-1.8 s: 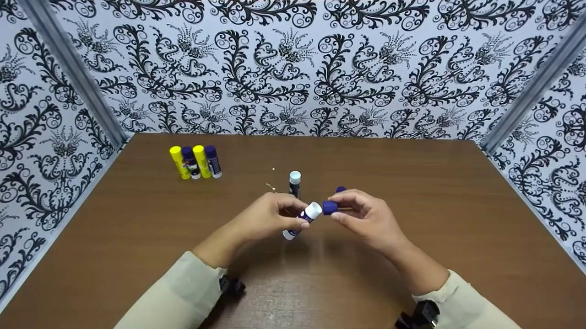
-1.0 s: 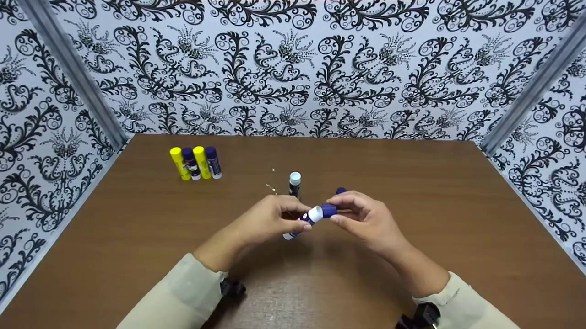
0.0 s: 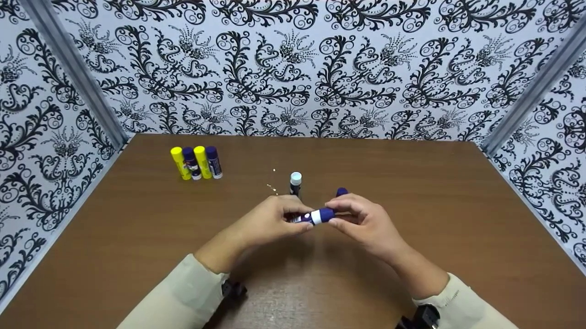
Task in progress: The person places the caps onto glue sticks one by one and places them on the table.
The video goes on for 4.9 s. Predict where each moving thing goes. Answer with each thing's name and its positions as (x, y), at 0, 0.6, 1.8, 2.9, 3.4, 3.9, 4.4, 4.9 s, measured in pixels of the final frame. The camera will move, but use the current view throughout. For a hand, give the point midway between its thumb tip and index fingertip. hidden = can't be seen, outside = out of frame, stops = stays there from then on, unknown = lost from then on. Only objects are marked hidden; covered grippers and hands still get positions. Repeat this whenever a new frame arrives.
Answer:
purple glue stick: (304, 219) (305, 218) (304, 216) (304, 210) (299, 198) (296, 192) (287, 181) (272, 170)
purple glue stick cap: (327, 214) (327, 215) (326, 217) (325, 209) (319, 193) (316, 186) (304, 171) (288, 157)
left hand: (317, 226) (318, 223) (321, 224) (320, 215) (313, 203) (310, 195) (300, 182) (283, 168)
right hand: (329, 218) (328, 219) (329, 220) (330, 211) (335, 190) (344, 173) (343, 177) (341, 181)

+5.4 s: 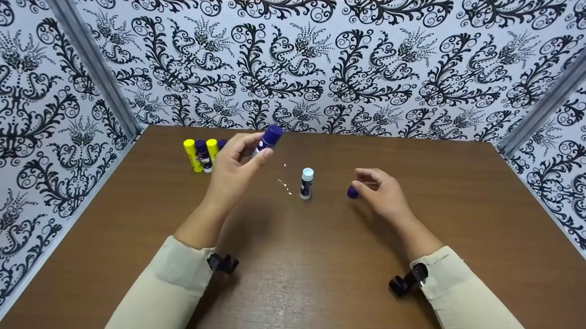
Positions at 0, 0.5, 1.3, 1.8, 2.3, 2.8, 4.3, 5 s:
purple glue stick: (261, 149) (232, 138) (187, 133) (171, 139) (169, 148) (176, 154) (185, 157) (185, 157)
purple glue stick cap: (273, 134) (239, 122) (187, 117) (166, 124) (162, 133) (169, 140) (179, 146) (179, 146)
left hand: (271, 146) (237, 134) (191, 128) (171, 133) (167, 143) (174, 147) (182, 153) (177, 149)
right hand: (357, 179) (356, 181) (355, 186) (354, 189) stops

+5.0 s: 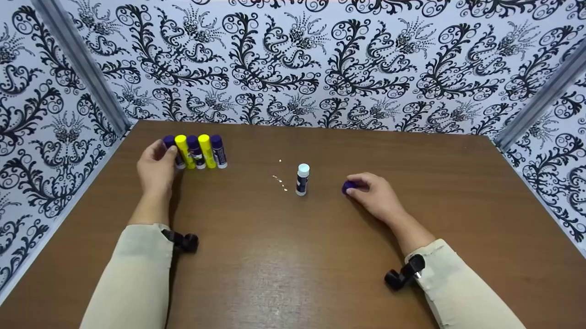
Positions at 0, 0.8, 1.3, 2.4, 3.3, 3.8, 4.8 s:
left hand: (168, 145) (162, 132) (178, 125) (247, 124) (292, 146) (303, 160) (309, 180)

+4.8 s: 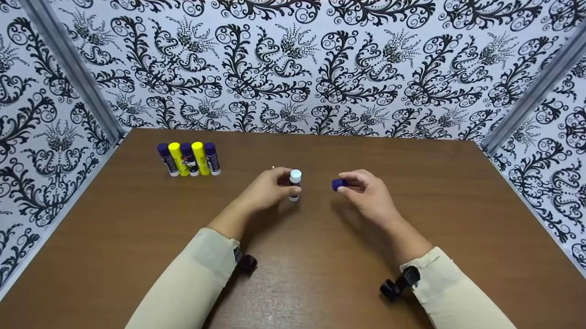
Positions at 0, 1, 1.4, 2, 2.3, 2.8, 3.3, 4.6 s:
purple glue stick: (295, 185) (295, 185) (296, 185) (297, 183) (298, 179) (301, 179) (305, 181) (313, 191)
left hand: (301, 185) (300, 188) (300, 189) (302, 184) (303, 181) (307, 179) (312, 181) (323, 192)

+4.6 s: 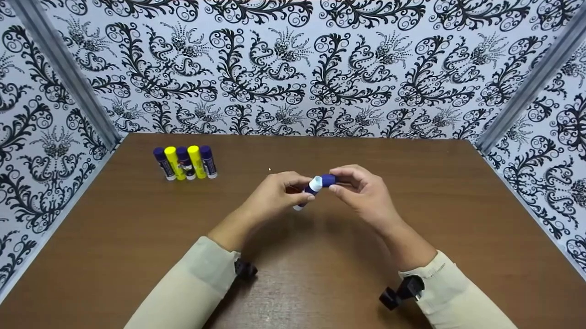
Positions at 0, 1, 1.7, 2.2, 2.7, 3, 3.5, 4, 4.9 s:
purple glue stick: (309, 192) (305, 191) (304, 191) (304, 191) (305, 192) (305, 190) (303, 188) (296, 178) (253, 148)
purple glue stick cap: (328, 180) (326, 184) (325, 186) (324, 188) (325, 189) (326, 187) (325, 184) (315, 172) (265, 133)
left hand: (318, 193) (318, 194) (317, 194) (320, 195) (321, 196) (321, 194) (318, 191) (309, 181) (262, 145)

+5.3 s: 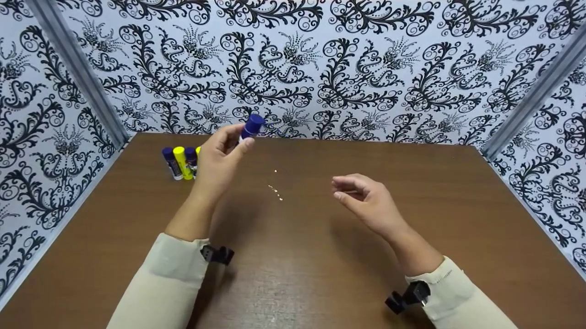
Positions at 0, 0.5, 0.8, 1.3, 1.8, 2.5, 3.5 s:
purple glue stick: (245, 139) (216, 130) (197, 129) (170, 132) (155, 145) (154, 159) (163, 168)
purple glue stick cap: (255, 123) (218, 110) (197, 110) (167, 116) (148, 128) (148, 145) (157, 155)
left hand: (252, 135) (221, 122) (202, 122) (174, 127) (155, 139) (151, 153) (159, 163)
right hand: (335, 191) (340, 193) (343, 196) (331, 198) (320, 203) (311, 208) (305, 216)

